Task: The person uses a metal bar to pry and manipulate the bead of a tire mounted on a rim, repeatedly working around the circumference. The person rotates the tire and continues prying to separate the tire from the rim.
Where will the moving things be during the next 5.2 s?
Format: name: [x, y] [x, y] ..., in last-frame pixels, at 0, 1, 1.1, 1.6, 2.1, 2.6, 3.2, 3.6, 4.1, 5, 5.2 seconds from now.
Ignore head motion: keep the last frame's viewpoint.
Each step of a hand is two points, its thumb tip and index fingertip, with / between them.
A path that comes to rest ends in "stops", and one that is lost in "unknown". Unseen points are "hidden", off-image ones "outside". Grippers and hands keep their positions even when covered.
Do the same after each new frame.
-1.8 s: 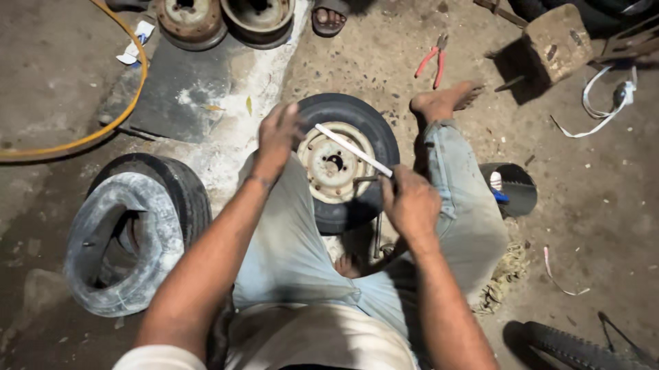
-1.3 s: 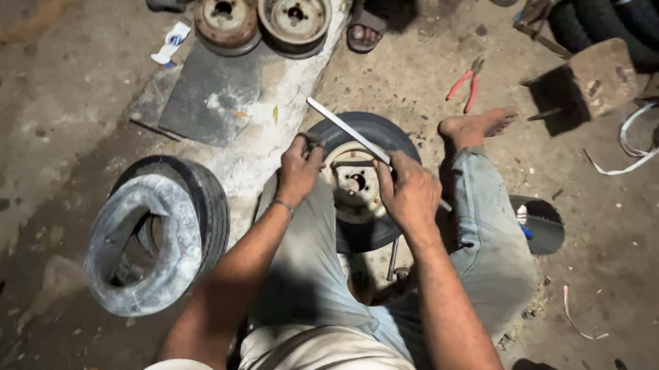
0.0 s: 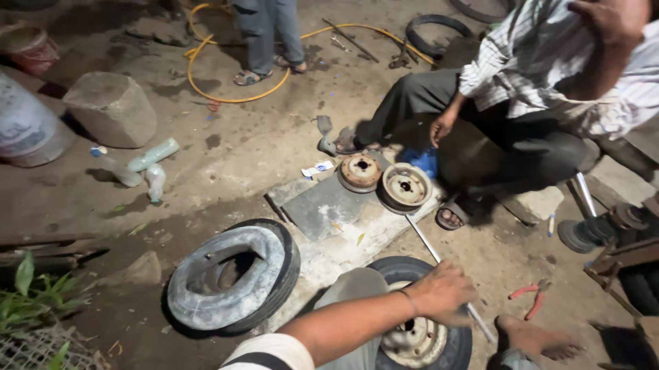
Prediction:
metal T-handle socket wrench: [445, 271] [422, 256] [421, 256] [434, 268] [427, 259] [427, 267] [419, 277] [427, 262] [439, 262] [423, 268] [422, 254]
left hand: [465, 312]/[461, 300] [442, 255]/[425, 219] [445, 259]/[422, 216] [465, 298]/[458, 281] [457, 278]/[458, 262] [439, 268]/[456, 236] [459, 285]/[454, 267] [454, 273]/[474, 261] [448, 270]/[449, 245] [435, 274]/[442, 254] [446, 289]/[445, 272]
right hand: [413, 331]/[415, 332] [397, 355]/[400, 357] [400, 352]/[402, 354] [400, 357]/[401, 359] [399, 355]/[399, 356] [400, 357]/[401, 358] [398, 355]/[401, 357] [399, 358]/[399, 357] [398, 354]/[398, 356] [390, 361]/[393, 360] [388, 360]/[392, 361]

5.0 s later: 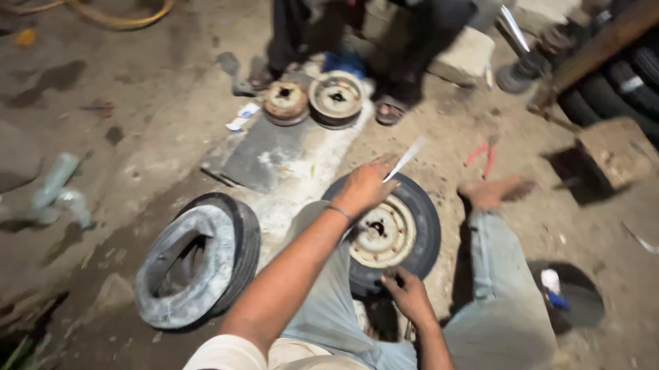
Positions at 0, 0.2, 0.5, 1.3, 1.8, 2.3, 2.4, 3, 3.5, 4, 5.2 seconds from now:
metal T-handle socket wrench: [383, 185] [376, 172] [367, 169] [397, 184] [365, 195] [380, 180] [383, 192] [379, 196] [380, 201] [380, 173] [390, 174]
left hand: [396, 187]/[397, 163] [410, 198]/[405, 180] [385, 166]/[361, 134] [392, 194]/[416, 175] [382, 166]/[371, 133] [391, 176]/[375, 139] [392, 182]/[378, 139] [379, 191]/[381, 159] [377, 249]/[355, 210] [337, 117]/[331, 122] [378, 93]/[372, 93]
right hand: [384, 279]/[387, 276] [382, 279]/[387, 277] [382, 278]/[387, 275] [383, 281]/[389, 279] [382, 281]/[387, 277] [382, 282]/[387, 279] [383, 282]/[387, 277] [406, 246]/[408, 240] [390, 157]/[400, 158] [416, 195]/[437, 197] [396, 206]/[408, 220]

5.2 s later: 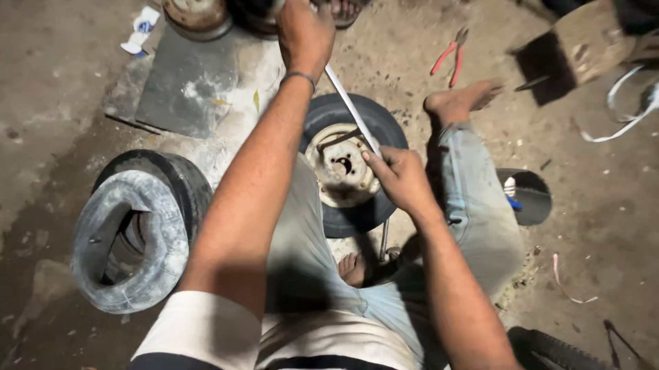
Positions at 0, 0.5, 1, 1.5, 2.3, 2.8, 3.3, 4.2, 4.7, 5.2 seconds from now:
metal T-handle socket wrench: [352, 113] [401, 147] [427, 132] [408, 138] [400, 116] [387, 111] [405, 100] [418, 146] [395, 122] [404, 129]
left hand: outside [297, 136]/[291, 129] [302, 129]/[294, 122] [307, 130]/[299, 123] [420, 121]/[433, 107] [409, 116]/[357, 76] [390, 100]/[396, 64] [408, 163]/[406, 155] [408, 130]/[430, 123] [409, 139]/[412, 108]
right hand: [365, 155]/[378, 167] [416, 180]/[421, 180] [434, 167]/[441, 173] [422, 167]/[426, 170] [385, 213]/[380, 219] [352, 220]/[357, 221] [354, 220]/[359, 222] [480, 198]/[483, 188] [408, 209]/[412, 203] [343, 256]/[347, 229]

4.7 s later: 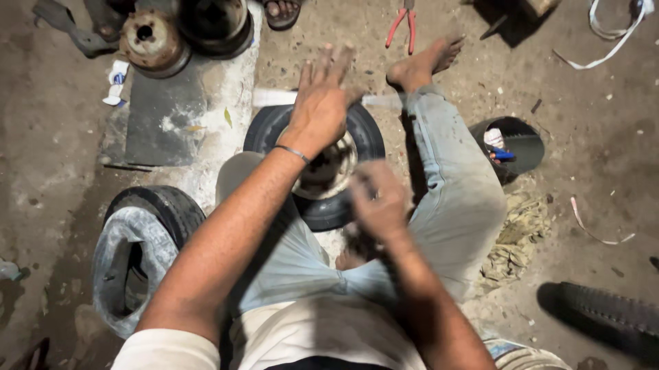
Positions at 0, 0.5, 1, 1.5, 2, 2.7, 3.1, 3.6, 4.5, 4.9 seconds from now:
metal T-handle socket wrench: [327, 100] [341, 105] [356, 88] [341, 96] [336, 94] [349, 97] [339, 93] [363, 85] [340, 101] [345, 93]
left hand: [342, 104]/[362, 92] [349, 113]/[343, 83] [358, 101]/[368, 90] [330, 109]/[347, 96] [339, 86]/[351, 54] [369, 104]/[378, 94] [353, 95]/[330, 46] [375, 95]/[373, 73] [347, 110]/[363, 78] [352, 84]/[314, 49]
right hand: [354, 178]/[357, 171] [315, 240]/[315, 214] [332, 210]/[341, 202] stops

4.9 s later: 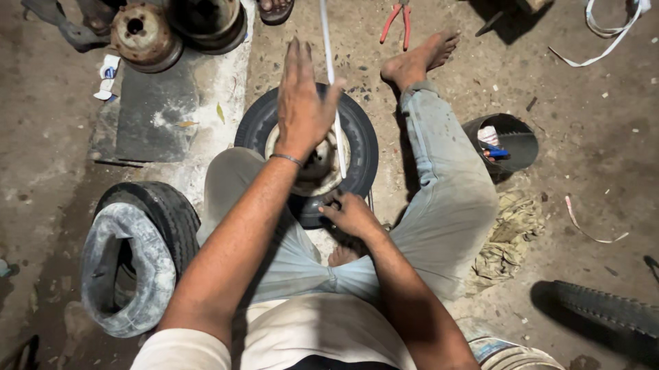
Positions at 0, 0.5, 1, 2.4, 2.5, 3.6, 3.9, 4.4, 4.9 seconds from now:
metal T-handle socket wrench: [333, 90] [349, 93] [320, 96] [330, 95] [324, 83] [317, 102] [316, 97] [325, 93] [347, 104]
left hand: [340, 81]/[301, 46] [346, 103]/[357, 106] [318, 107]/[334, 82] [336, 97]/[349, 86] [349, 103]/[347, 81] [357, 94]/[343, 93] [353, 78]/[346, 71] [369, 79]/[357, 62] [393, 83]/[386, 65]
right hand: [322, 210]/[329, 203] [321, 211]/[327, 205] [321, 212]/[327, 205] [324, 212]/[330, 207] [324, 211]/[330, 206] [394, 129]/[399, 130] [371, 100]/[382, 93] [350, 135]/[359, 133] [334, 126]/[345, 135]

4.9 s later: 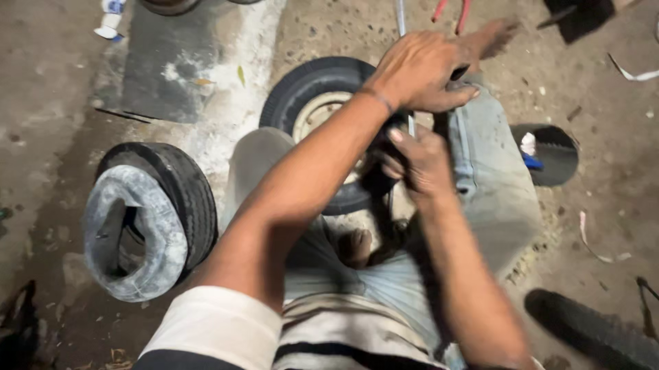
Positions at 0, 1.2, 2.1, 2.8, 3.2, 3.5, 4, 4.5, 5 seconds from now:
metal T-handle socket wrench: [409, 108] [355, 176] [368, 139] [342, 179] [398, 126] [359, 188] [320, 198] [379, 171] [335, 206]
left hand: [467, 93]/[462, 70] [289, 131]/[286, 116] [372, 159]/[373, 116] [284, 194]/[280, 193] [434, 108]/[421, 85] [352, 198]/[351, 177] [259, 166]/[250, 168] [415, 158]/[430, 109] [307, 246]/[294, 223]
right hand: [391, 132]/[400, 143] [372, 231]/[383, 243] [397, 205]/[396, 199] [402, 136]/[408, 135] [316, 237]/[321, 237] [372, 199]/[369, 203] [388, 184]/[384, 193] [313, 248]/[309, 236] [390, 124]/[398, 106]

